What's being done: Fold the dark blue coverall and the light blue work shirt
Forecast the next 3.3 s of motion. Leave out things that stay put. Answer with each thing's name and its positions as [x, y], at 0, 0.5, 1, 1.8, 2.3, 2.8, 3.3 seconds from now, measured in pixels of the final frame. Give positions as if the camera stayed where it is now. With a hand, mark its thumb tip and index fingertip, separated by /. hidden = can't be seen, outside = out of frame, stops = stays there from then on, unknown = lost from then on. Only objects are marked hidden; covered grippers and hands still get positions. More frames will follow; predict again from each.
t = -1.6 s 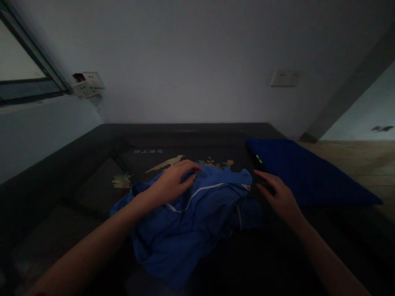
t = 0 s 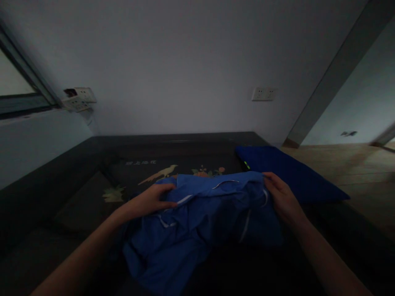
light blue work shirt: [197, 218] [203, 231] [197, 232] [181, 211] [182, 217] [182, 219] [180, 222]
left hand: [178, 202]/[179, 193] [166, 261]/[174, 251] [128, 187]/[135, 187] [160, 159]/[162, 153] [183, 172]/[183, 165] [182, 168]/[183, 161] unknown
right hand: [262, 178]/[255, 177] [330, 260]/[309, 233] [279, 181]/[270, 179] [207, 159]/[205, 155] [209, 171]/[205, 164] [242, 216]/[240, 218] [220, 203]/[218, 187]

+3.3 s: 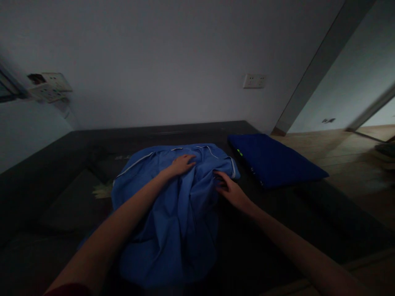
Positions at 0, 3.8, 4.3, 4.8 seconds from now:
light blue work shirt: [178, 210] [190, 191] [192, 194] [193, 199]
right hand: [216, 189]/[214, 174] [219, 209]/[217, 209] [213, 230]/[208, 220] [214, 243]/[213, 252]

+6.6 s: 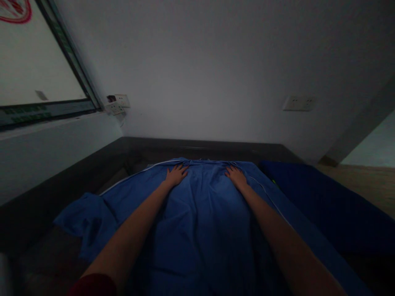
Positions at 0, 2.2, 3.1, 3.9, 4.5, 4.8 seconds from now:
light blue work shirt: [207, 226] [211, 235] [221, 248] [221, 264] [217, 249] [218, 247]
left hand: [187, 172]/[188, 167] [28, 199]/[27, 210] outside outside outside outside
right hand: [226, 173]/[227, 167] [123, 289]/[126, 254] [177, 210]/[175, 190] [189, 177]/[192, 173] [197, 164]/[194, 157] [204, 168]/[203, 167]

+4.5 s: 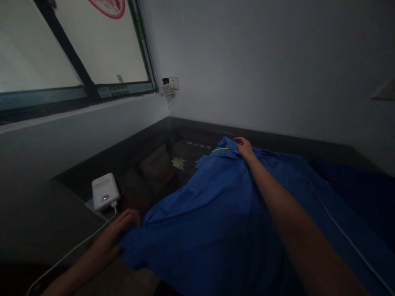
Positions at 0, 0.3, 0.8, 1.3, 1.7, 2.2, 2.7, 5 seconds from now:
light blue work shirt: [250, 218] [251, 216] [243, 207] [242, 206] [237, 204] [238, 203] [236, 205] [219, 193]
left hand: [129, 236]/[142, 229] [129, 228]/[147, 211] [207, 157]/[202, 159] [197, 140]/[194, 141] [187, 143]/[184, 137] unknown
right hand: [236, 147]/[233, 140] [242, 152]/[240, 151] [238, 156]/[237, 150] [251, 154]/[246, 150] [246, 157]/[243, 150] [242, 154]/[241, 150] [241, 158]/[240, 150] [205, 138]/[206, 137]

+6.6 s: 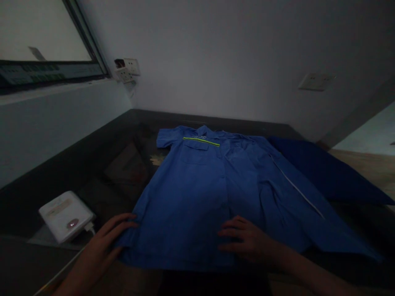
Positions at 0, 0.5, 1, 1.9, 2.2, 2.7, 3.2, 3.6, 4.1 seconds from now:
light blue work shirt: [222, 193] [227, 196] [231, 199] [224, 184] [222, 186] [233, 190] [224, 192] [236, 189] [227, 177]
left hand: [123, 239]/[136, 227] [122, 247]/[137, 240] [162, 224]/[176, 205] [230, 142]/[229, 138] [229, 142]/[229, 137] [250, 147]/[252, 144] [269, 164]/[270, 154] [272, 152]/[272, 145] [269, 145]/[264, 133]
right hand: [234, 247]/[218, 250] [237, 262]/[224, 261] [248, 248]/[234, 245] [260, 226]/[260, 205] [272, 235]/[269, 214] [324, 239]/[315, 228] [348, 236]/[356, 236] [386, 230]/[390, 233] [326, 250]/[299, 233]

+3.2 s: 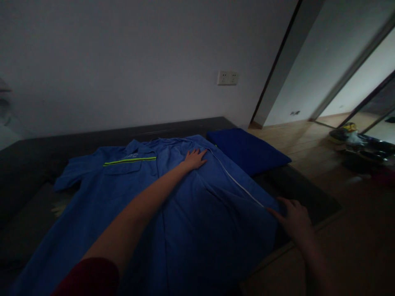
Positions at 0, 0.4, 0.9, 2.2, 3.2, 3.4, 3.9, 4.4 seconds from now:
light blue work shirt: [167, 210] [173, 204] [154, 197] [151, 224] [151, 231] [153, 231] [151, 231] [146, 233]
left hand: [207, 160]/[206, 150] [207, 149]/[206, 141] [204, 142]/[198, 131] [149, 155]/[153, 152] [160, 221]/[164, 200] [159, 220]/[164, 200] [163, 220]/[169, 201] [188, 227]/[196, 208]
right hand: [268, 205]/[275, 200] [278, 195]/[283, 194] [235, 248]/[216, 238] outside [226, 210]/[229, 217] [239, 210]/[240, 211] [252, 219]/[254, 226] [249, 244]/[258, 252]

